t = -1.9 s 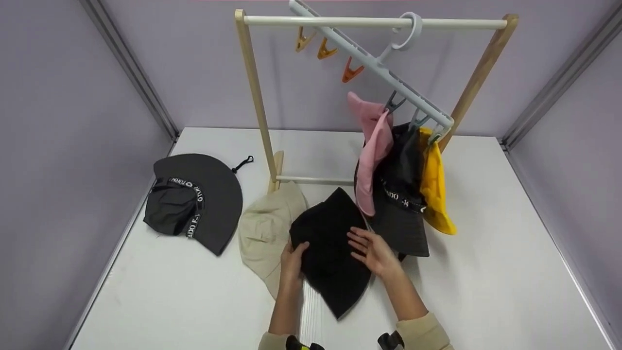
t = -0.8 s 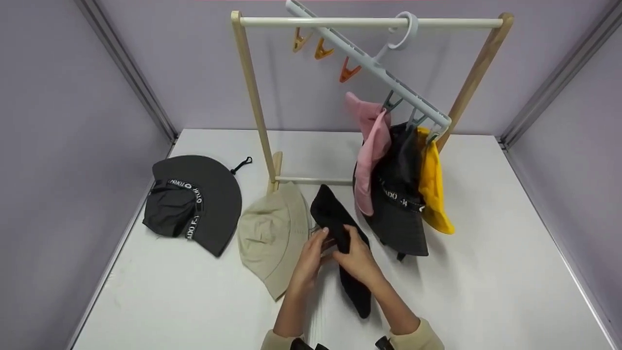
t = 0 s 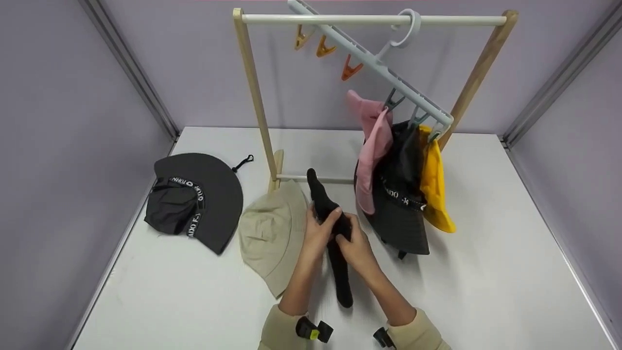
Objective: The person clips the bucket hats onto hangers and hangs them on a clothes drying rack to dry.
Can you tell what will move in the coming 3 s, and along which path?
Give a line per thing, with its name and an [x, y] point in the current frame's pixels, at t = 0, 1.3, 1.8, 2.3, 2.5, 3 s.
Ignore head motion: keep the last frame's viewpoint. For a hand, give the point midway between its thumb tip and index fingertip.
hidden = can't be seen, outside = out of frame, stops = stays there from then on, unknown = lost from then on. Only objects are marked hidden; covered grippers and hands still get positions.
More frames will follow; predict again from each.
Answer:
black bucket hat: [334, 233] [337, 200] [341, 193] stops
left hand: [324, 205] [347, 196] [349, 180] [339, 171] [333, 166] [332, 166]
right hand: [337, 225] [338, 180] [338, 170] [336, 162] [338, 143] [351, 83]

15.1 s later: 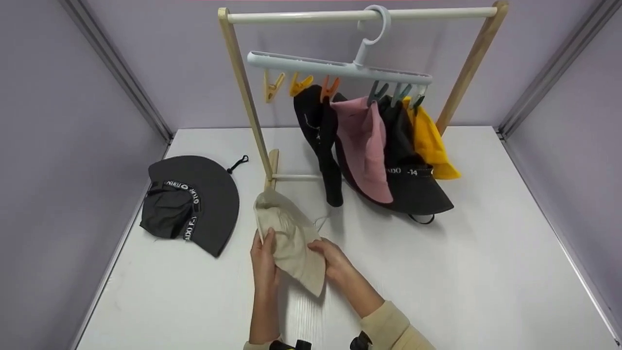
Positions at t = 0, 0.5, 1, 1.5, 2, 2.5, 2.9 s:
beige bucket hat: [290, 242] [289, 235] [288, 220] [291, 204] [290, 176] [285, 159] [287, 155]
left hand: [267, 222] [274, 218] [283, 201] [287, 182] [283, 148] [279, 126] [282, 118]
right hand: [306, 242] [302, 242] [299, 233] [299, 225] [309, 232] [312, 107] [304, 84]

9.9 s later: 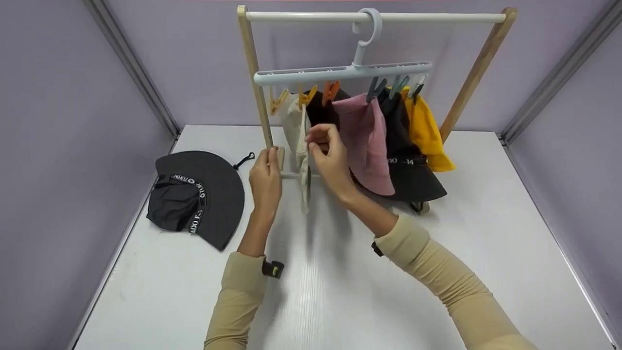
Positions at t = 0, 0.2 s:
left hand: [272, 149] [241, 168]
right hand: [310, 138] [296, 157]

